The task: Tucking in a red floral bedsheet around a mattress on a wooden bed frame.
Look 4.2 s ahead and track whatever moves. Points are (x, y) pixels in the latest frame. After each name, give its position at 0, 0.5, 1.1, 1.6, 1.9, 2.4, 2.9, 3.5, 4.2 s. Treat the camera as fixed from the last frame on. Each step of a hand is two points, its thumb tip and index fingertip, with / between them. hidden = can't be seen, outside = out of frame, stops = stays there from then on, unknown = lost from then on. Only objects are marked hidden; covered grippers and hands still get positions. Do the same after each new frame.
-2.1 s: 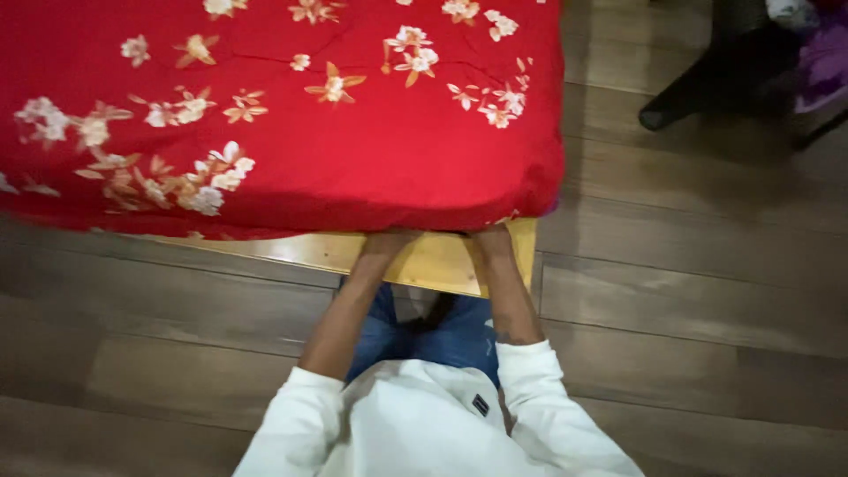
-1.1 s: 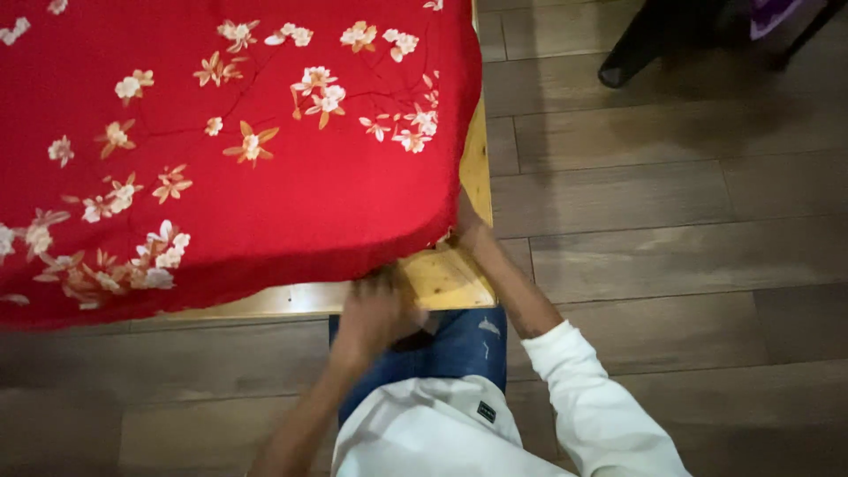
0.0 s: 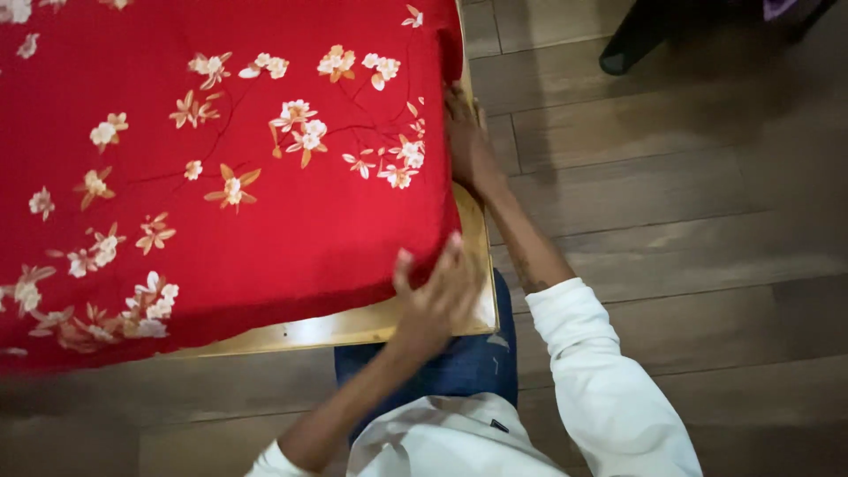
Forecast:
red floral bedsheet: (223, 170) (209, 144) (248, 156) (202, 239) (195, 277) (225, 278) (228, 286) (261, 272) (210, 289)
left hand: (467, 289)/(473, 267) (434, 286)/(445, 261) (451, 302)/(468, 270) (395, 368)/(383, 350) (311, 357)/(326, 326) (351, 372)/(346, 353) (370, 339)/(363, 321) (302, 346)/(312, 324) (222, 366)/(210, 348)
right hand: (432, 141)/(435, 99) (442, 82)/(445, 43) (445, 83)/(454, 52) (468, 224)/(462, 198) (443, 307)/(441, 280) (415, 290)/(393, 264) (413, 313)/(411, 291) (392, 295)/(386, 274) (237, 376)/(241, 350)

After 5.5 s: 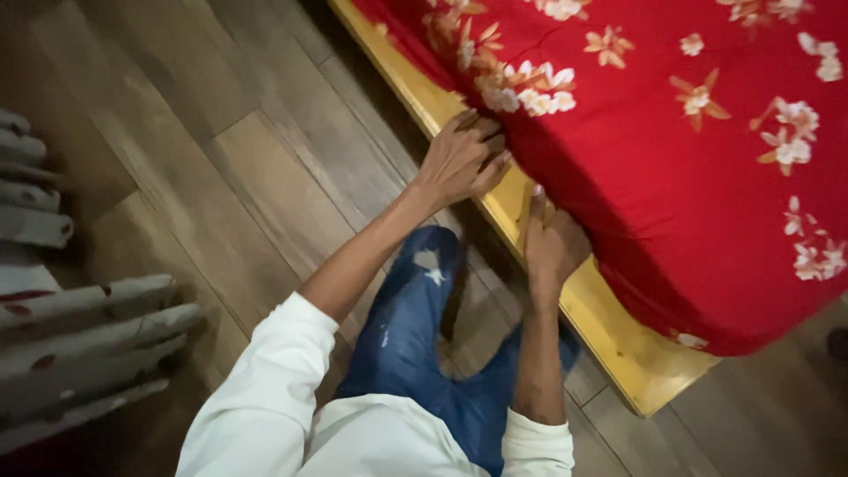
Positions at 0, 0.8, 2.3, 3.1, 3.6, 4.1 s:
red floral bedsheet: (669, 139) (681, 133) (577, 11) outside outside outside
left hand: (508, 161)/(500, 152) (441, 103)/(434, 86) outside outside outside outside
right hand: (537, 192)/(542, 226) (551, 208)/(561, 235) outside outside outside outside

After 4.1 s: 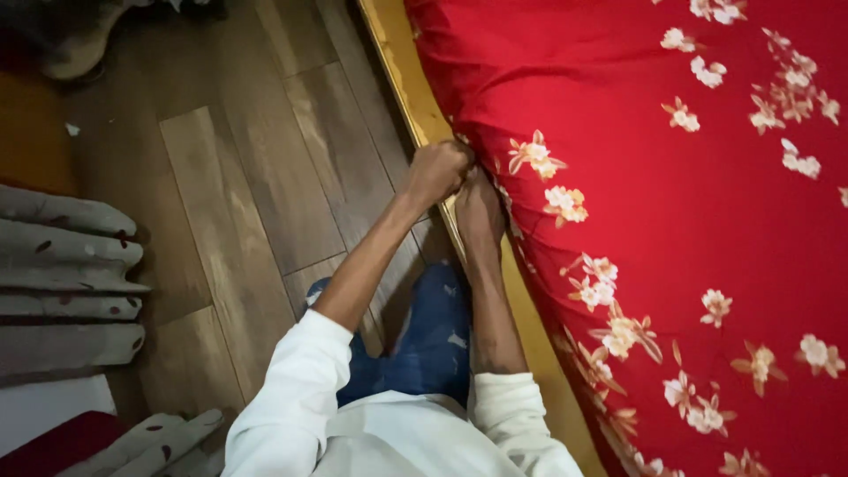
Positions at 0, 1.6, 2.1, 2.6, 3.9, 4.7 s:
red floral bedsheet: (662, 199) (744, 350) (702, 205) outside outside outside
left hand: (466, 168)/(461, 165) outside (644, 321)/(656, 254) (806, 271)/(837, 138) outside outside
right hand: (469, 175)/(472, 172) outside unknown

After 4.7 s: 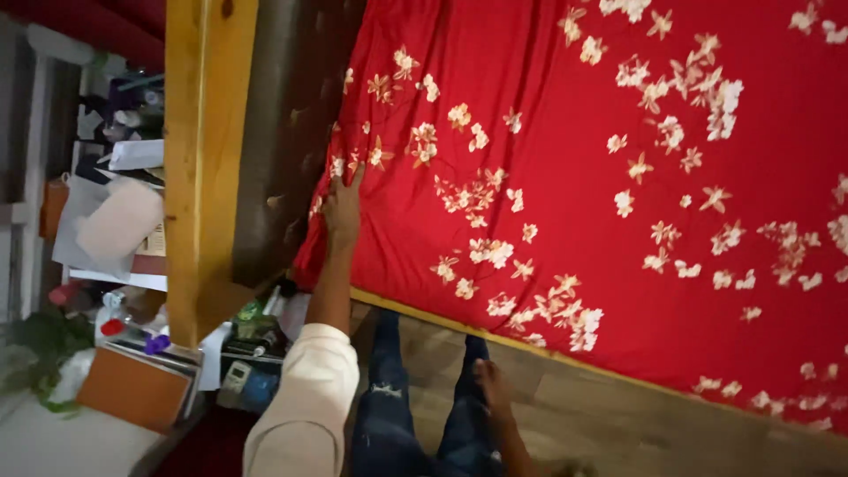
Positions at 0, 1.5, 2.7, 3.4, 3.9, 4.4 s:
red floral bedsheet: (590, 179) (476, 172) (428, 175) (465, 144) (465, 130) (488, 130)
left hand: (360, 200)/(358, 170) (310, 221)/(285, 215) (278, 251)/(267, 254) (304, 184)/(285, 176) (316, 157)/(293, 144) (358, 128)/(322, 92)
right hand: (479, 365)/(478, 365) (299, 182)/(293, 166) (281, 245)/(278, 239) (311, 152)/(311, 140) (326, 99)/(328, 87) (343, 39)/(348, 26)

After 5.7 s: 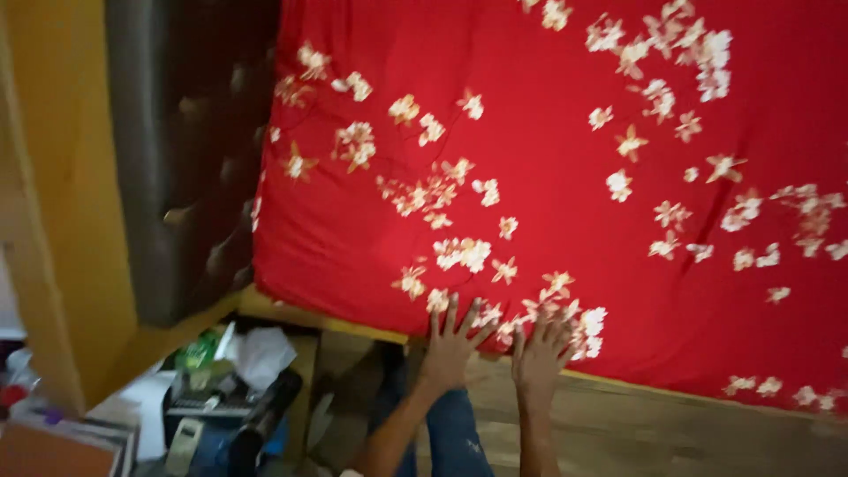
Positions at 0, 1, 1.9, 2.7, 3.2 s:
red floral bedsheet: (563, 186) (481, 101) outside (506, 52) (620, 126)
left hand: (482, 362)/(489, 310) (299, 46)/(294, 2) outside outside (385, 24)/outside
right hand: (514, 325)/(548, 304) (336, 51)/(353, 27) outside (378, 48)/(388, 13) (434, 241)/(449, 209)

